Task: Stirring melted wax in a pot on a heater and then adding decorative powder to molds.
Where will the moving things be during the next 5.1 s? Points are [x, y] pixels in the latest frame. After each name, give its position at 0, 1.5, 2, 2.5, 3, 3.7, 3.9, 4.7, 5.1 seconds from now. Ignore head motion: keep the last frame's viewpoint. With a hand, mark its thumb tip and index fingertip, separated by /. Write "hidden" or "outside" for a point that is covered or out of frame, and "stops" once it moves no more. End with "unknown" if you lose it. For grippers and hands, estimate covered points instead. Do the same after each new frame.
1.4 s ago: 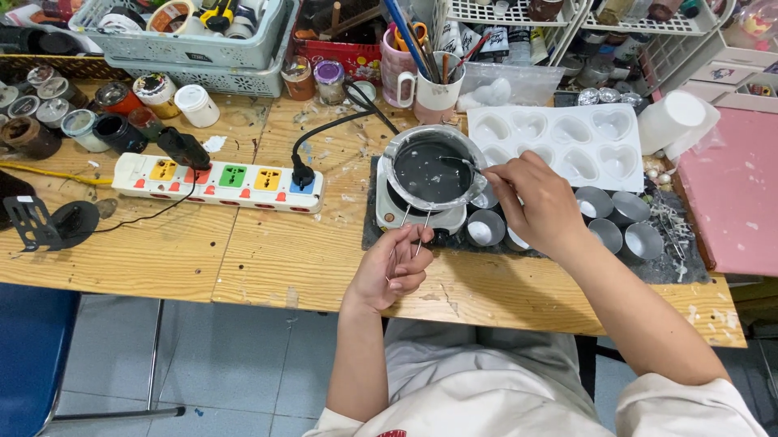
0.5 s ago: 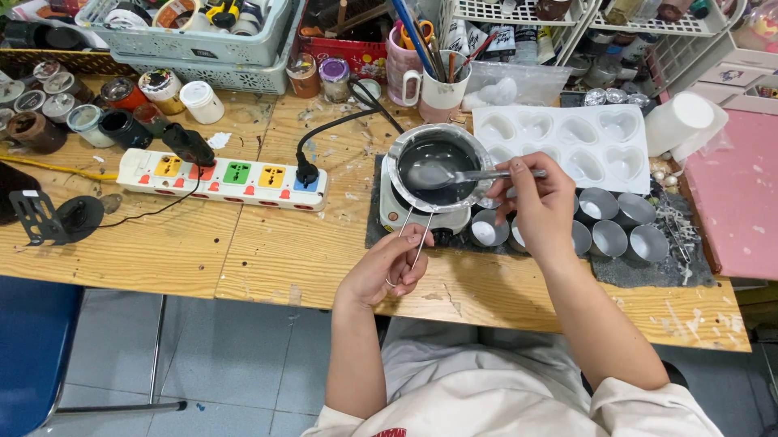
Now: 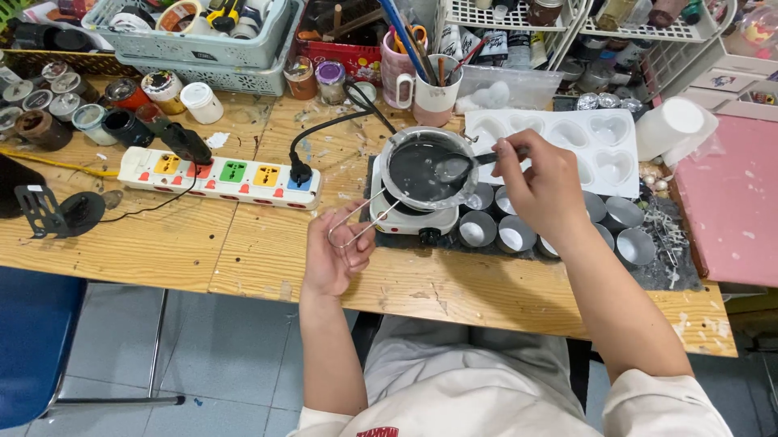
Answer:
metal spoon: [474, 161] hidden [461, 145] [434, 144] [457, 139] [469, 166] [469, 169] [463, 151] [471, 138]
left hand: [325, 208]/[366, 205] [312, 149]/[333, 160] [311, 157]/[334, 162] [315, 161]/[336, 166] [316, 166]/[338, 169] [318, 174]/[338, 175] [318, 179]/[340, 180] [335, 191]/[349, 197] [350, 206]/[355, 213]
right hand: [501, 145]/[501, 149] [405, 175]/[398, 172] [456, 139]/[465, 135] [456, 135]/[443, 132] [484, 141]/[477, 134] [486, 160]/[488, 157] [484, 159]/[486, 161] [483, 154]/[482, 145] [475, 99]/[483, 109]

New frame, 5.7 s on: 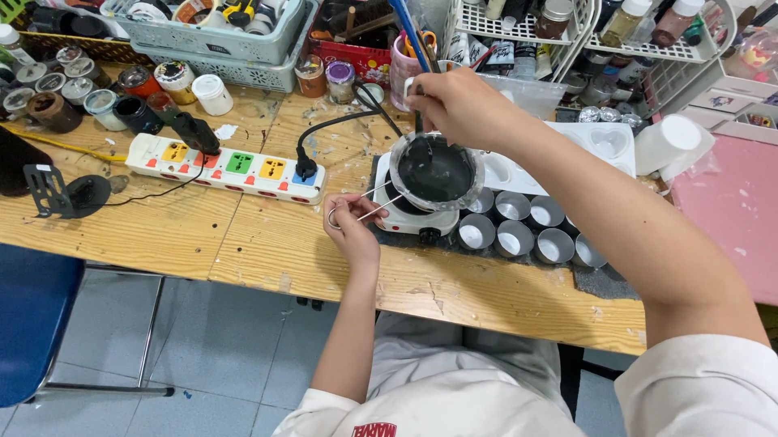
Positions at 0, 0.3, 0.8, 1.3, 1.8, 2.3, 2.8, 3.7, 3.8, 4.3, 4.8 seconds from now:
metal spoon: [419, 131] [409, 155] [465, 153] [464, 165] [478, 179] [477, 184] [477, 174] [474, 191] [472, 190] [475, 186] [479, 179]
left hand: [340, 198]/[358, 200] [337, 195]/[353, 197] [348, 199]/[358, 202] [358, 206]/[362, 207] stops
right hand: [412, 99]/[420, 110] [403, 133]/[404, 136] [471, 147]/[472, 144] [500, 144]/[488, 153] [492, 174]/[484, 176] [516, 169]/[502, 175] [516, 175]/[508, 174] [505, 180]/[492, 187] [508, 181]/[495, 186] [513, 183]/[502, 185] [495, 183]/[491, 182]

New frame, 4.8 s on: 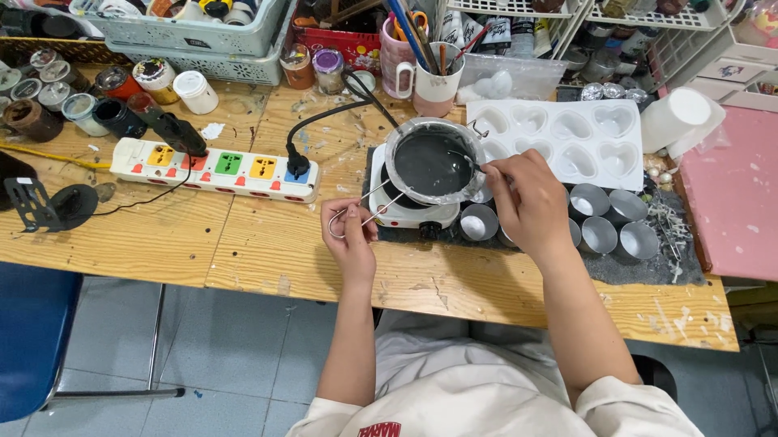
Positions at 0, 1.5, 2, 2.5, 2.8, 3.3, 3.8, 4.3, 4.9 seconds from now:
metal spoon: [474, 166] [473, 177] [475, 178] [469, 171] [463, 171] [463, 165] [470, 178] [465, 176] [492, 172]
right hand: [491, 169]/[487, 168] [489, 191]/[484, 186] [489, 175]/[482, 176] [509, 162]/[495, 167] [499, 167]/[487, 167] [495, 168]/[484, 168] [520, 181]/[507, 181] [520, 168]/[501, 173] [554, 167]/[535, 172]

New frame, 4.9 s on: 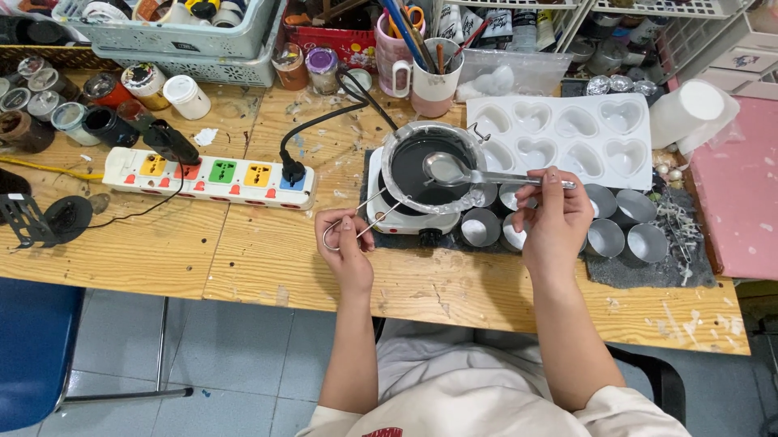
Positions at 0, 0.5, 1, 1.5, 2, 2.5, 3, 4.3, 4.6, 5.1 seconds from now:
metal spoon: [489, 177] [564, 177] [724, 213] [693, 194] [473, 160] [467, 175] [476, 153] [475, 176] [458, 178] [465, 177]
left hand: [347, 217]/[351, 215] [348, 215]/[352, 213] [342, 209]/[347, 207] [345, 211]/[348, 211] [367, 223]/[361, 232] [384, 234]/[375, 246] [390, 237]/[377, 251] [398, 241]/[385, 260] stops
right hand: [553, 171]/[533, 176] [642, 178]/[619, 183] outside/[767, 233] [775, 217]/[749, 215] [490, 173]/[489, 168] [506, 159]/[490, 169] [500, 161]/[497, 156] [484, 175]/[479, 174] [484, 178]/[477, 174] [490, 190]/[487, 177]

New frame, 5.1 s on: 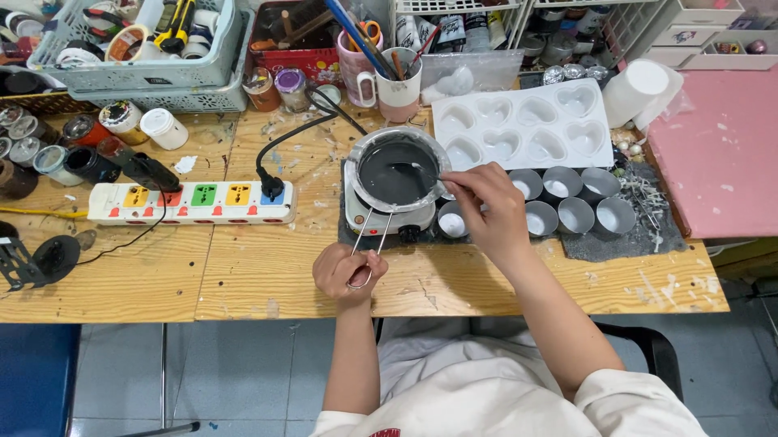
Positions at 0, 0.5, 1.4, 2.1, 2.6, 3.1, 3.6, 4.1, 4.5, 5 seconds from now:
metal spoon: [430, 176] [404, 189] [431, 196] [431, 182] stops
small clear plastic bag: [676, 106] [676, 106] [676, 106] [676, 106] [670, 98] [657, 116] [587, 116] [563, 157] [559, 178] [548, 161]
left hand: [370, 246]/[363, 262] [363, 245]/[360, 259] [385, 254]/[364, 257] [524, 244]/[523, 236] [659, 147]/[644, 144] [657, 108]/[653, 118] [613, 148]/[601, 68] [559, 178]/[573, 123] [576, 198]/[588, 138] [570, 167]/[562, 130]
right hand: [452, 185]/[446, 174] [432, 208]/[424, 196] [467, 232]/[468, 185] [714, 150]/[721, 132] [653, 125]/[675, 115] [669, 141]/[689, 123] [609, 137]/[613, 131] [599, 156]/[604, 138] [573, 182]/[575, 160] [647, 131]/[653, 120]

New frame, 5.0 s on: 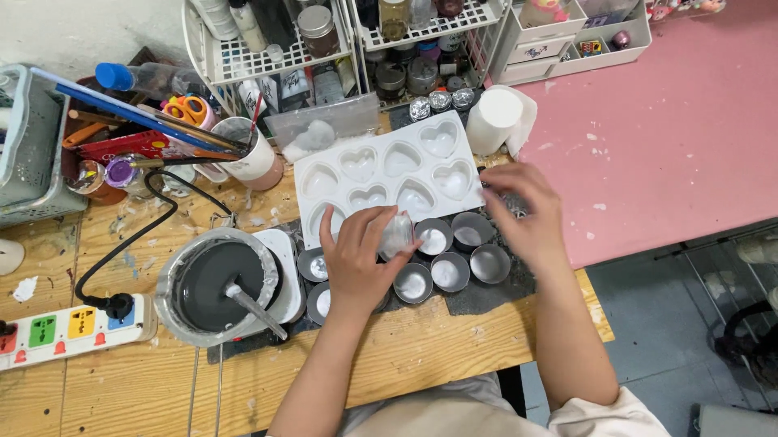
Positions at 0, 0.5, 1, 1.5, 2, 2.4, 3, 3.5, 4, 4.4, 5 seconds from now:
small clear plastic bag: [396, 235] [411, 214] [405, 213] [402, 212] [401, 214] [401, 214] [402, 214] [402, 211] [400, 207] [402, 205] [385, 200]
white silicone heart mold: [387, 178] [387, 178] [387, 178] [371, 177] [362, 180] [357, 179] [356, 180] [351, 186] stops
left hand: [416, 243]/[393, 210] [430, 232]/[411, 191] [425, 234]/[401, 191] [423, 230]/[397, 192] [421, 231]/[396, 192] [422, 230]/[396, 192] [423, 230]/[397, 192] [422, 228]/[395, 189] [420, 223]/[395, 184] [422, 223]/[398, 183] [412, 208]/[390, 171]
right hand: [484, 192]/[485, 181] [492, 185]/[486, 180] [443, 196]/[452, 176] [450, 188]/[460, 174] [467, 172]/[447, 157] [454, 167]/[448, 152] [440, 164]/[442, 158] [459, 193]/[455, 179] [468, 184]/[469, 177] [458, 177]/[453, 168] [399, 203]/[395, 184]

